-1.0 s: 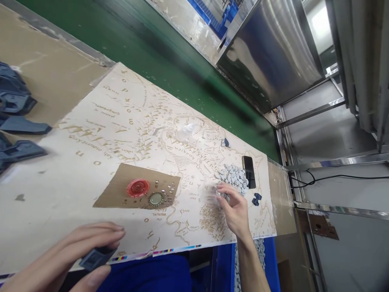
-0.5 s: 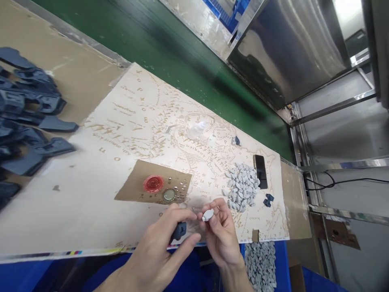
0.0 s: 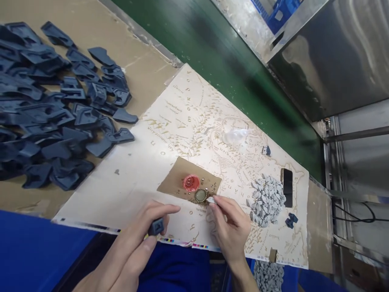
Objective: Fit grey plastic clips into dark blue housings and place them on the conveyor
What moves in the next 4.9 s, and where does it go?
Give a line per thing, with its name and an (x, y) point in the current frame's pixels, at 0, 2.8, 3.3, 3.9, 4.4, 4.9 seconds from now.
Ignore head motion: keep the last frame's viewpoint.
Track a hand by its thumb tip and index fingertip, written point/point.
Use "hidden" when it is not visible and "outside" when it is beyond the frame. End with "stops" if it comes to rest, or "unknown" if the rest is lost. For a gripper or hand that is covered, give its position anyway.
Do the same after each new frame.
dark blue housing: (157, 226) outside outside outside hidden hidden
grey plastic clip: (211, 200) (147, 1) (147, 1) (147, 1) hidden hidden
dark blue housing: (125, 117) hidden (148, 155) (139, 200) (138, 211) (149, 213)
grey plastic clip: hidden (238, 208) (229, 198) (208, 200) (214, 203) (207, 199)
right hand: (213, 203)/(210, 199) (256, 210)/(239, 204) (233, 201)/(232, 195) (208, 203)/(202, 198) (209, 201)/(206, 197) (206, 202)/(198, 198)

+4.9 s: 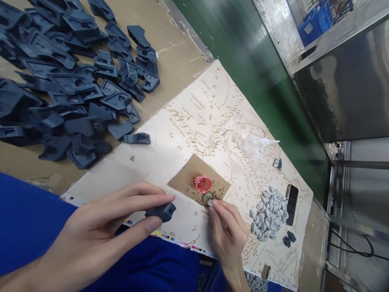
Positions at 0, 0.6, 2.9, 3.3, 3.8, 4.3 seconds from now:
dark blue housing: (161, 213) (182, 220) (203, 11) stops
grey plastic clip: (210, 203) (226, 216) (212, 20) stops
dark blue housing: (137, 139) (137, 139) hidden (182, 229) (157, 217) (153, 211)
grey plastic clip: hidden hidden (257, 235) (242, 227) (211, 204) (212, 203)
left hand: (161, 215)/(173, 199) (183, 224)/(192, 212) unknown
right hand: (215, 208)/(209, 203) (231, 214)/(227, 210) (264, 233)/(251, 226) (248, 230)/(242, 223) (215, 210)/(210, 203) (214, 208)/(212, 203)

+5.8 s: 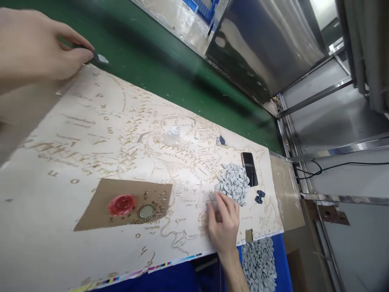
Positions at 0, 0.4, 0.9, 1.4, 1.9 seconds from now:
dark blue housing: (12, 124) outside outside outside hidden
grey plastic clip: (22, 117) outside outside outside hidden
grey plastic clip: hidden hidden (175, 211) (154, 210) (149, 213)

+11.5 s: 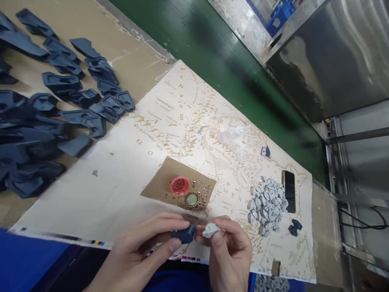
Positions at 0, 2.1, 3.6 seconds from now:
dark blue housing: (183, 234) (167, 12) hidden
grey plastic clip: (210, 230) (178, 26) hidden
grey plastic clip: hidden (233, 215) (203, 207)
right hand: (207, 231)/(209, 221) (238, 214)/(230, 207) (206, 206)/(204, 203)

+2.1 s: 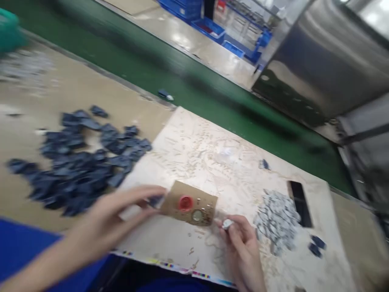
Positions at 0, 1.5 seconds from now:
grey plastic clip: (227, 224) (201, 218)
right hand: (229, 222)/(226, 218) (201, 216)/(202, 215)

